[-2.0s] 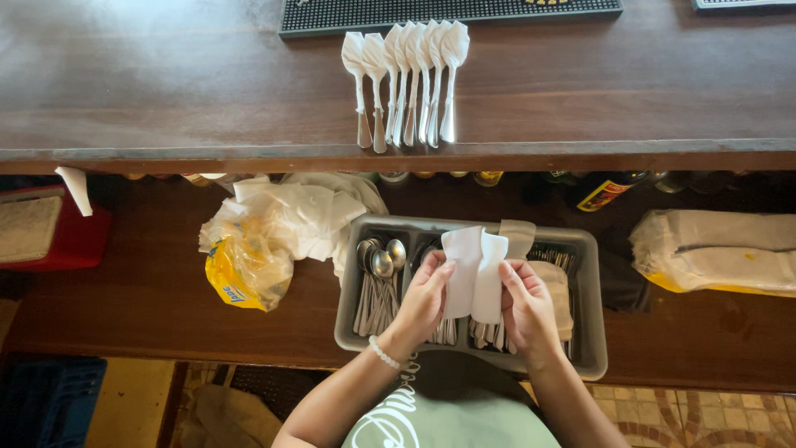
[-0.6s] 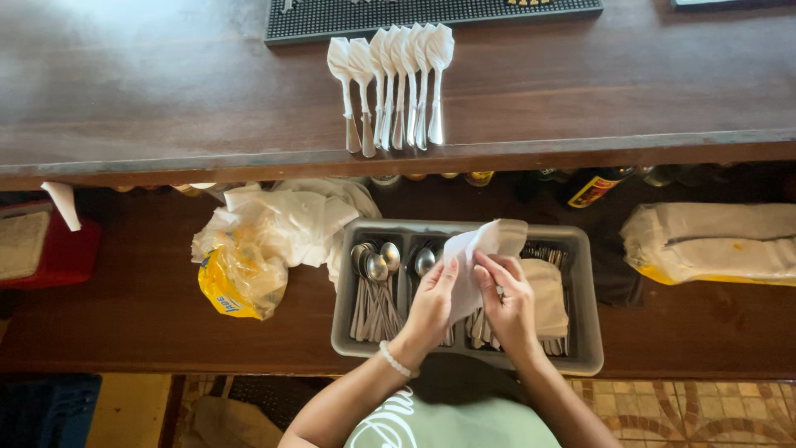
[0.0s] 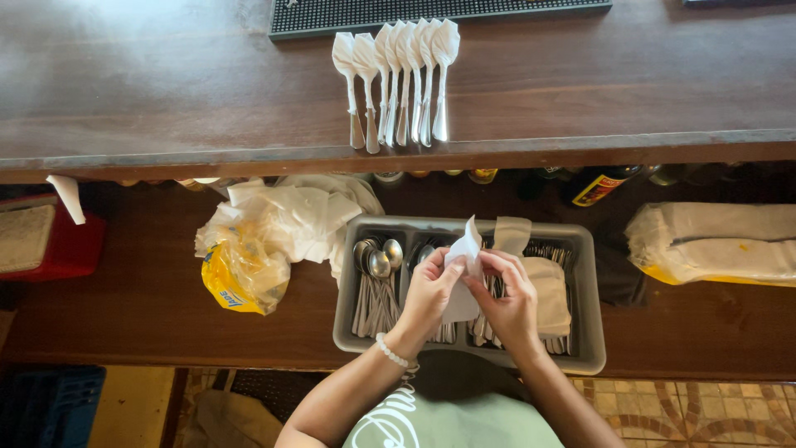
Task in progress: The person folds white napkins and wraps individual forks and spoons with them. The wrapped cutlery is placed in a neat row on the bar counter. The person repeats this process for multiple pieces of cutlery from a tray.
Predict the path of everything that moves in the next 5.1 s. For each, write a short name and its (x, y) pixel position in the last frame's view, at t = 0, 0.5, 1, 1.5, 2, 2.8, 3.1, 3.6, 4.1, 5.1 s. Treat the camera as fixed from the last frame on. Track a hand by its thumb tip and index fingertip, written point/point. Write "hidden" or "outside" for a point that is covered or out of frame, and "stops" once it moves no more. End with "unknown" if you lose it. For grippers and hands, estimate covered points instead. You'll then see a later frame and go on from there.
white paper napkin: (464, 268) (461, 266) (468, 268) (466, 267) (466, 262) (458, 262) (450, 269) (431, 254) (427, 253) (423, 251)
left hand: (460, 258)/(468, 257) (458, 258)/(463, 253) (469, 264)/(469, 257) (468, 262)/(469, 263) (460, 261)/(467, 249) (457, 258)/(460, 251) (453, 259)/(456, 250) (420, 243)/(426, 233) (415, 241)/(423, 228) (388, 234)/(415, 228)
right hand: (468, 279)/(482, 253) (476, 276)/(480, 262) (480, 276)/(483, 259) (479, 275)/(482, 260) (489, 264)/(485, 263) (483, 265)/(480, 261) (466, 259)/(467, 247) (459, 238)/(451, 231) (461, 235)/(455, 234) (515, 227)/(510, 229)

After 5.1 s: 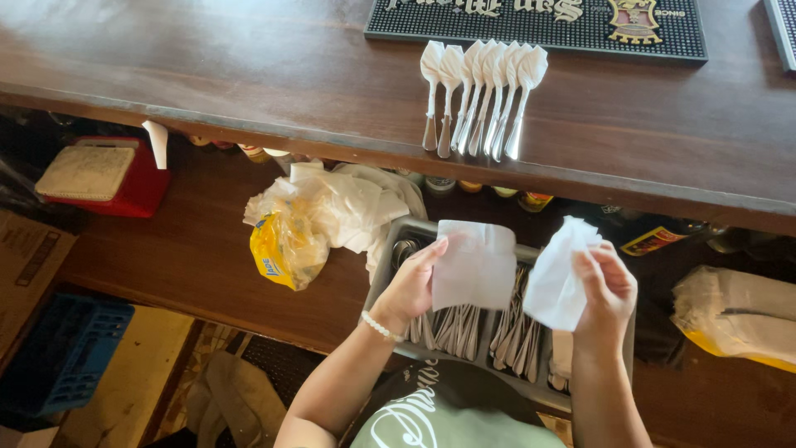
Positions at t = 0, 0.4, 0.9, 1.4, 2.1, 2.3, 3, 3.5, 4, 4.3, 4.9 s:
white paper napkin: (474, 265) (490, 257) (490, 266) (492, 269) (481, 251) (501, 272) (498, 267) (489, 267) (489, 263) (487, 273) (489, 279)
white paper napkin: (560, 276) (514, 308) (511, 309) (516, 309) (545, 280) (541, 284) (527, 295) (517, 303) (517, 274) (513, 283) (518, 281)
left hand: (443, 242)/(469, 241) (466, 250)/(494, 243) (467, 249)/(496, 242) (481, 265)/(495, 250) (477, 253)/(488, 247) (488, 262)/(499, 255) (485, 265)/(493, 250) (483, 264)/(494, 253) (475, 258)/(484, 254) (469, 257)/(483, 254) (475, 266)/(488, 266)
right hand: (576, 260)/(570, 262) (517, 281)/(511, 282) (515, 280)/(510, 280) (518, 280)/(514, 280) (548, 278)/(554, 243) (516, 274)/(537, 241) (503, 280)/(529, 263) (512, 281)/(513, 281) (509, 286)/(518, 290) (508, 286)/(518, 288) (505, 283)/(514, 282)

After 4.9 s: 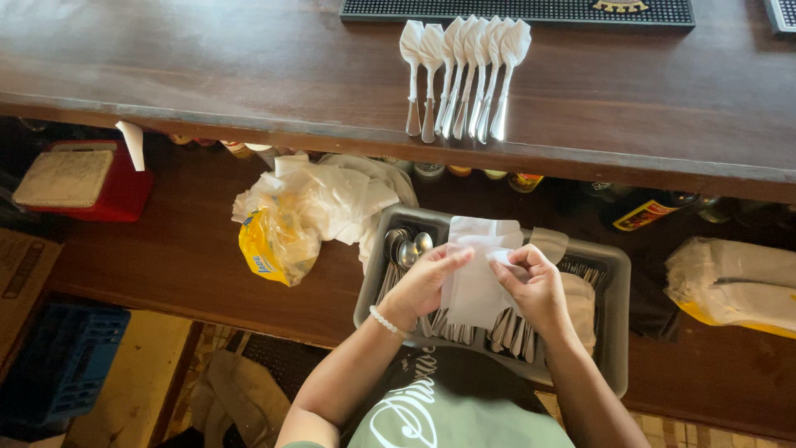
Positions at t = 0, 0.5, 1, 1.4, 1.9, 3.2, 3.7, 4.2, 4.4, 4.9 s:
white paper napkin: (479, 264) (469, 257) (476, 248) (474, 246) (474, 254) (389, 233) (396, 240) (401, 246) (399, 244) (390, 253)
white paper napkin: (504, 264) (536, 286) (539, 293) stops
metal fork: hidden hidden hidden hidden hidden (508, 293) (482, 290) (479, 283) (477, 281) (470, 285)
left hand: (464, 251)/(478, 250) (451, 243)/(461, 238) (461, 243)/(475, 237) (456, 239)/(474, 233) (462, 240)/(474, 234) (361, 225)/(369, 209) (369, 231)/(375, 213) (376, 234)/(384, 216) (374, 235)/(382, 217) (364, 242)/(371, 224)
right hand: (495, 267)/(504, 265) (540, 260)/(546, 259) (474, 276)/(486, 261) (477, 269)/(479, 263) (481, 268)/(479, 263) (503, 296)/(511, 299) (478, 287)/(487, 286) (478, 292)/(480, 296) (474, 288)/(477, 292) (465, 292)/(472, 291)

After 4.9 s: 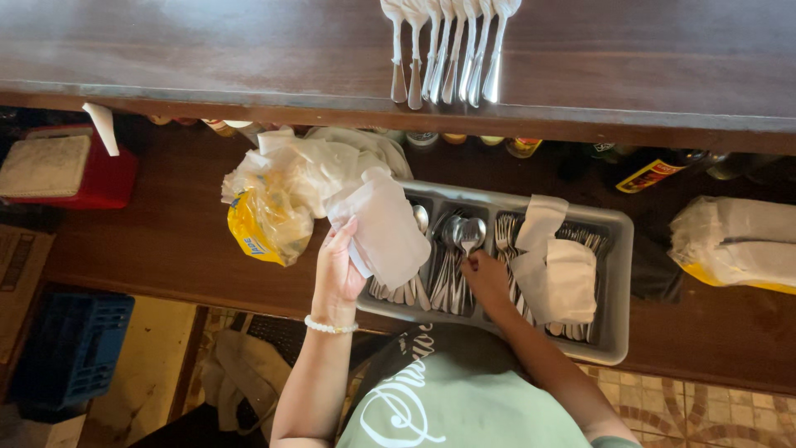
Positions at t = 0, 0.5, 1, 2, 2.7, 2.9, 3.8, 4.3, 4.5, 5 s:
white paper napkin: (382, 229) (388, 231) (422, 229) (446, 230) (443, 241) (451, 251) (457, 251) (461, 226) (462, 222) (469, 213)
metal fork: (468, 254) (470, 255) (466, 258) (475, 251) (502, 267) (515, 281) (495, 233) (492, 184) (485, 182) (489, 189)
metal spoon: (468, 251) (468, 252) (463, 255) (474, 249) (502, 267) (515, 281) (495, 233) (492, 184) (485, 182) (489, 189)
left hand: (354, 219)/(360, 199) (362, 224)/(367, 211) (414, 231)/(424, 221) (431, 221)/(447, 206) (441, 245)/(449, 238) (444, 253)/(457, 244) (435, 239)/(446, 223) (422, 221)/(437, 200) (418, 218)/(429, 201) (428, 220)/(438, 205)
right hand: (462, 262)/(470, 260) (471, 254)/(470, 256) (472, 262)/(467, 261) (478, 257)/(476, 251) (493, 250)/(491, 218) (498, 233)/(480, 186) (525, 239)/(509, 223) (504, 204)/(497, 188) (496, 201)/(489, 197) (448, 275)/(430, 245)

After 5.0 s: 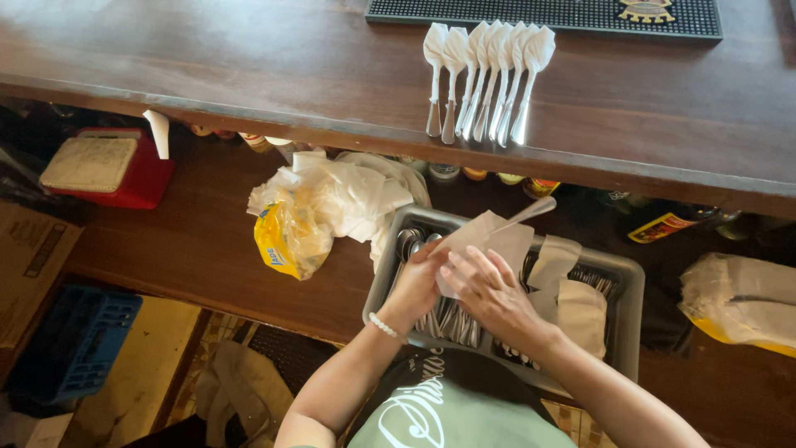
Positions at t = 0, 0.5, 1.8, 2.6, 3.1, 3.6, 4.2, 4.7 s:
white paper napkin: (485, 246) (488, 250) (459, 265) (452, 252) (443, 245) (455, 240) (430, 225) (453, 217)
metal fork: (505, 225) (521, 240) (480, 284) (470, 268) (470, 252) (478, 250) (444, 267) (453, 256)
metal spoon: (505, 225) (521, 240) (480, 284) (470, 268) (470, 252) (478, 250) (444, 267) (453, 256)
left hand: (445, 250)/(455, 237) (458, 262)/(471, 241) (444, 243)/(461, 229) (453, 236)/(470, 224) (449, 234)/(467, 222) (464, 247)/(474, 236) (429, 223)/(442, 212) (428, 232)/(455, 256)
right hand: (461, 303)/(446, 272) (465, 261)/(462, 255) (485, 299)/(480, 293) (467, 265)/(464, 247) (474, 278)/(462, 246) (473, 250)/(470, 254) (467, 291)/(444, 295) (443, 305)/(438, 281)

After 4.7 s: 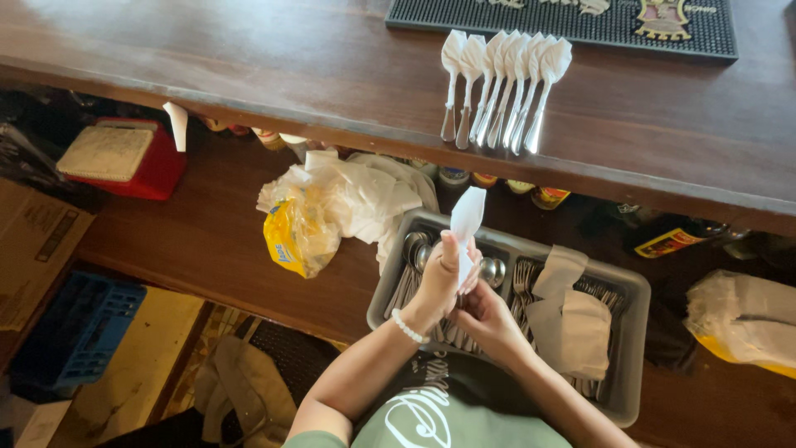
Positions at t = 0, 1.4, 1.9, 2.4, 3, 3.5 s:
white paper napkin: (466, 224) (440, 228) (459, 211) (470, 241) (467, 251) (487, 254)
metal fork: (464, 263) (450, 283) (466, 258) (464, 286) (473, 290) (482, 287)
metal spoon: (464, 263) (450, 283) (466, 258) (464, 286) (473, 290) (482, 287)
left hand: (443, 237)/(467, 263) (447, 241)/(440, 277) (478, 224)/(487, 244) (482, 256)/(490, 283) (484, 273)/(491, 300) (485, 307)/(490, 303)
right hand: (451, 311)/(448, 286) (471, 324)/(451, 326) (462, 306)/(463, 306) (462, 336)/(453, 330) (462, 344)/(459, 338) (468, 329)/(468, 295)

